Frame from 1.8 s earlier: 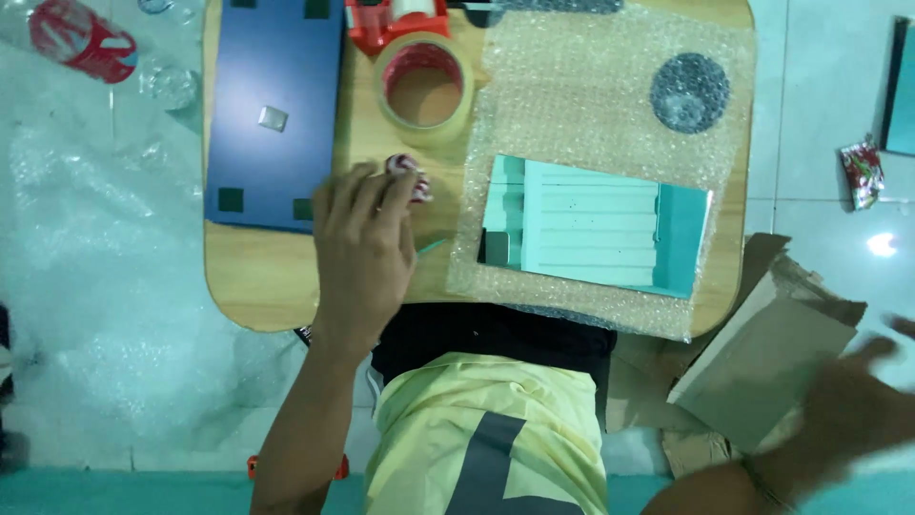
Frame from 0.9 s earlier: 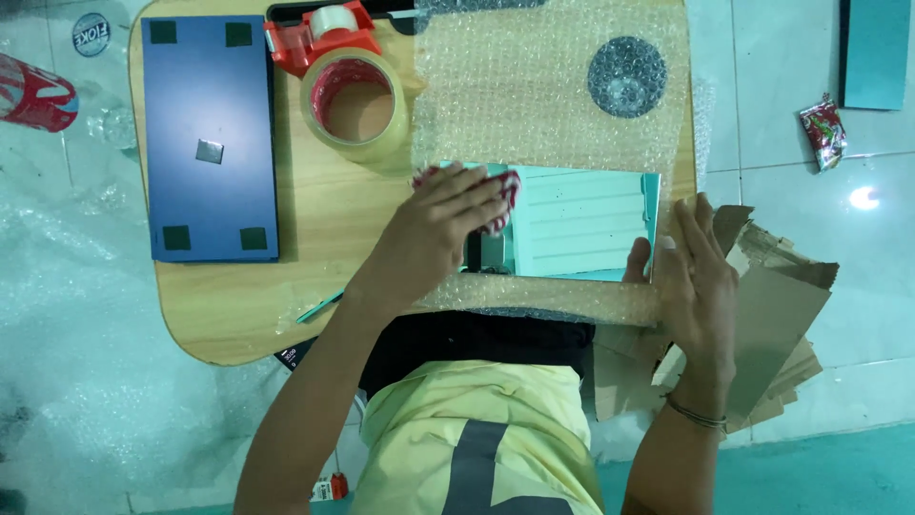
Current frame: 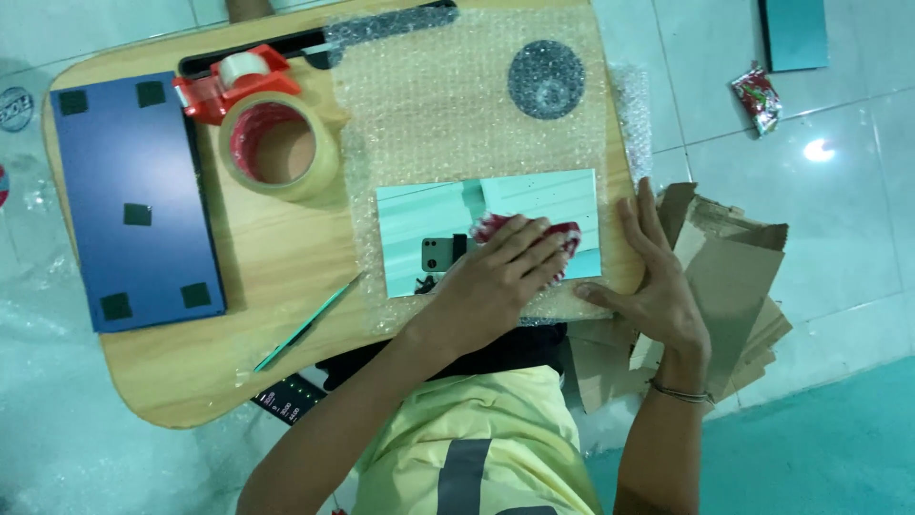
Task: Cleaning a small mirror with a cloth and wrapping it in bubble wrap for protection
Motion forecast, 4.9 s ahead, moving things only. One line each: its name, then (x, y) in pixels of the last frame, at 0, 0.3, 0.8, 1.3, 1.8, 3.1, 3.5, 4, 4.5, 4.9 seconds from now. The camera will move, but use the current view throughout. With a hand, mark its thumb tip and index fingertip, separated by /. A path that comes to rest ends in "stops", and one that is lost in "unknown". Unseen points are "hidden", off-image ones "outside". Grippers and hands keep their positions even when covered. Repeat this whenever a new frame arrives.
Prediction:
red and white checked cloth: (532, 243) (555, 186) (572, 238) (564, 254) (560, 200) (570, 197) (572, 204) (575, 236) (525, 253) (431, 205)
left hand: (543, 277)/(564, 252) (556, 220)/(593, 197) (570, 265)/(596, 249) (562, 281)/(596, 268) (550, 228)/(591, 212) (567, 225)/(603, 209) (569, 234)/(603, 216) (578, 267)/(606, 245) (529, 286)/(555, 268) (410, 225)/(464, 218)
right hand: (573, 292)/(621, 195) (578, 290)/(627, 193) (584, 294)/(625, 199) (578, 295)/(625, 199) (581, 296)/(626, 200) (585, 294)/(627, 200) (584, 295)/(625, 199) (581, 292)/(621, 198) (587, 293)/(626, 198) (593, 294)/(623, 199)

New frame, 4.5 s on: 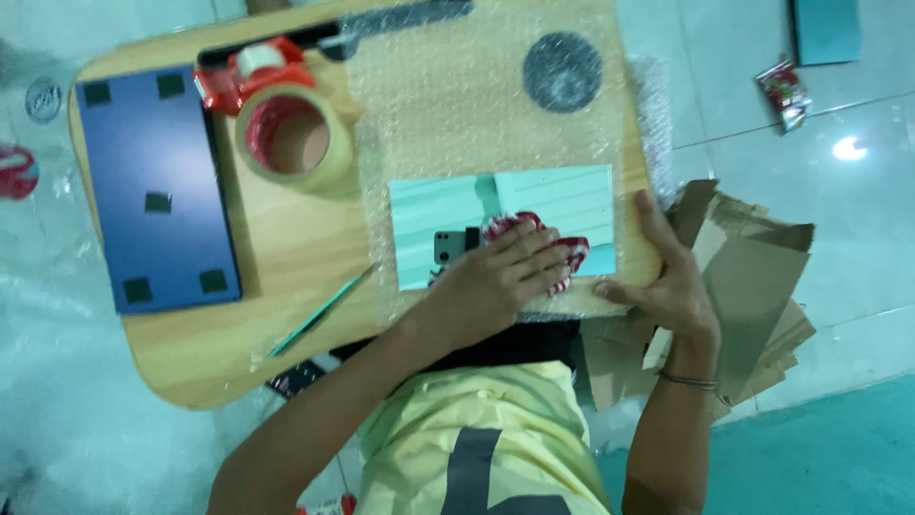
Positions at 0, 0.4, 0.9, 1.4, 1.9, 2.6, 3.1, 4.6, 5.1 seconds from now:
red and white checked cloth: (538, 246) (444, 196) (442, 216) (453, 204) (427, 237) (572, 235) (587, 178) (431, 195) (504, 189)
left hand: (541, 279)/(567, 261) (422, 216)/(477, 210) (419, 249)/(472, 234) (422, 229)/(480, 223) (417, 264)/(457, 261) (563, 263)/(597, 256) (564, 197)/(616, 193) (432, 223)/(465, 208) (471, 212)/(523, 206)

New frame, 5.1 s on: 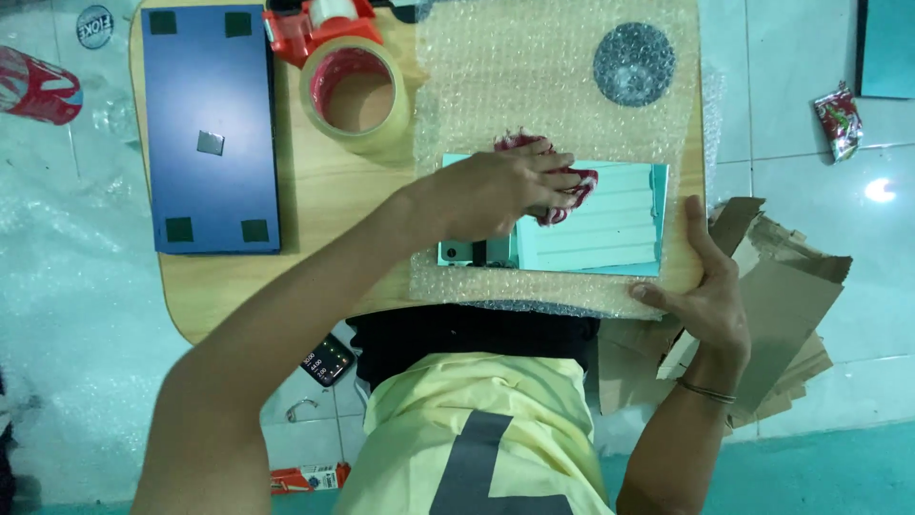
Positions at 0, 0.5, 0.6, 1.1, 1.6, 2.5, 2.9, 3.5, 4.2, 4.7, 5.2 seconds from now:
red and white checked cloth: (550, 177) (557, 217) (559, 215) (570, 185) (604, 189) (591, 239) (512, 228) (463, 164) (562, 178) (567, 180) (595, 207)
left hand: (514, 197)/(568, 197) (516, 231)/(574, 243) (523, 225)/(575, 237) (541, 199)/(590, 210) (574, 212)/(631, 206) (589, 275)/(614, 260) (504, 269)/(535, 252) (464, 193)/(500, 176) (539, 197)/(588, 199) (544, 205)/(597, 199) (572, 226)/(619, 225)

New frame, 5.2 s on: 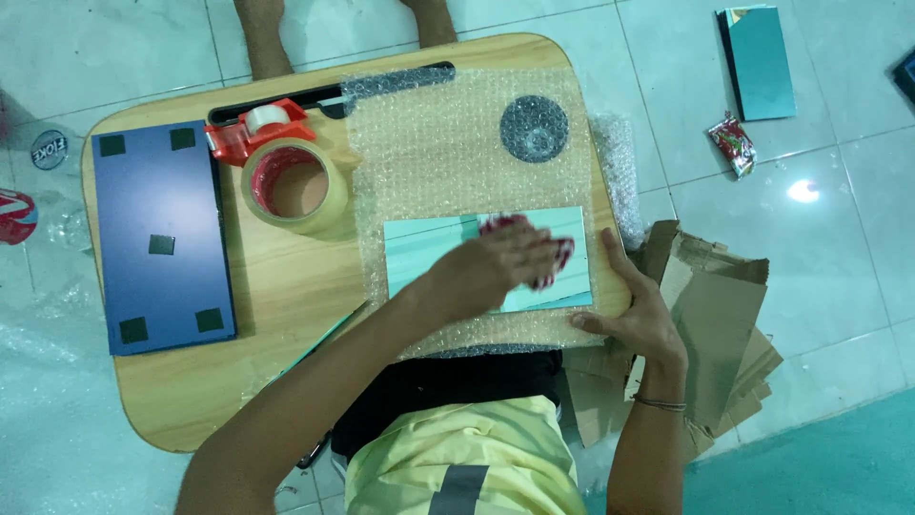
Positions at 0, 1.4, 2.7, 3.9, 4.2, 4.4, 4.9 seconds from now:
red and white checked cloth: (529, 249) (552, 279) (463, 282) (552, 254) (557, 227) (562, 224) (541, 266)
left hand: (512, 268)/(553, 261) (552, 308)/(578, 295) (464, 310)/(500, 289) (547, 280)/(583, 263) (555, 247)/(587, 231) (564, 252)/(593, 233) (538, 288)/(570, 278)

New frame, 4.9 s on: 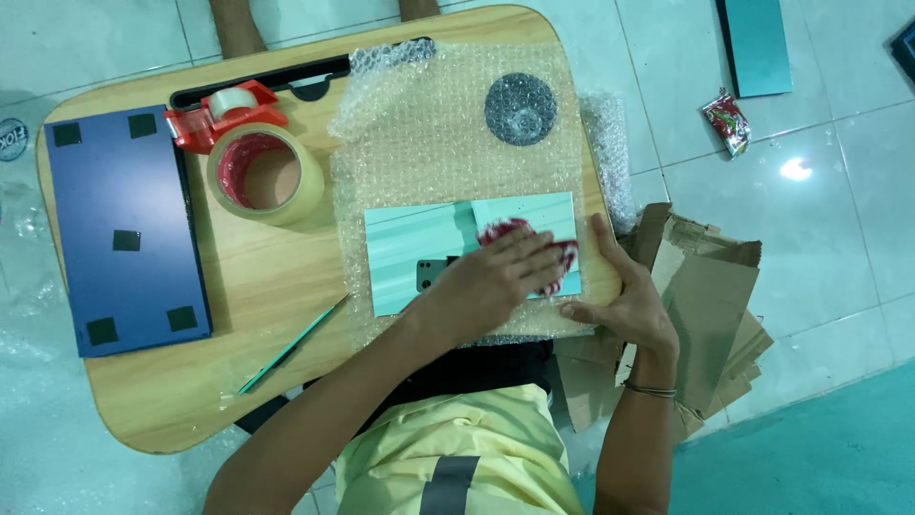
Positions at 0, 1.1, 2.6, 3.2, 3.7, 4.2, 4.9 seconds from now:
red and white checked cloth: (530, 252) (426, 281) (536, 262) (419, 241) (243, 257) (209, 272) (209, 272)
left hand: (528, 274)/(560, 264) (429, 309)/(463, 288) (545, 293)/(570, 271) (415, 273)/(457, 249) (262, 301)/(275, 252) (367, 316)/(345, 255) (408, 311)/(400, 205)
right hand: (565, 313)/(600, 216) (564, 312)/(597, 215) (564, 310)/(598, 214) (563, 310)/(598, 213) (577, 322)/(600, 199) (551, 310)/(533, 191) (559, 308)/(521, 190)

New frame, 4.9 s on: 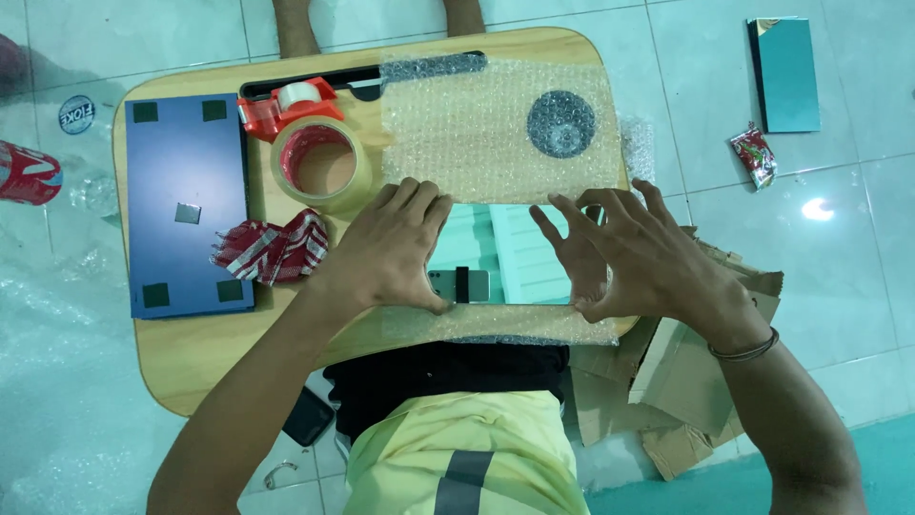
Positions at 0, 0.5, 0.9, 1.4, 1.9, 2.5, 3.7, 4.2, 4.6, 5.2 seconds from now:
red and white checked cloth: (273, 248) (273, 248) (273, 248) (273, 248) (273, 248) (273, 248) (273, 248) (273, 248) (273, 248) (253, 257)
small rectangular mirror with blue back: (510, 255) (509, 254) (508, 254) (514, 238) (524, 234) (530, 227) (502, 235) (499, 236) (496, 235) (502, 247)
left hand: (441, 305)/(444, 203) (436, 316)/(444, 192) (439, 313)/(440, 197) (441, 281)/(456, 169) (433, 278)/(453, 176) (477, 211)/(493, 203) (447, 304)/(461, 199) (443, 302)/(460, 200) (432, 312)/(445, 206) (135, 488)/(132, 432)
right hand: (587, 315)/(560, 198) (585, 317)/(558, 192) (583, 315)/(574, 183) (590, 285)/(594, 177) (590, 301)/(645, 142) (656, 252)/(545, 200) (542, 306)/(523, 187) (544, 309)/(524, 192) (479, 274)/(477, 201) (279, 283)/(240, 249)

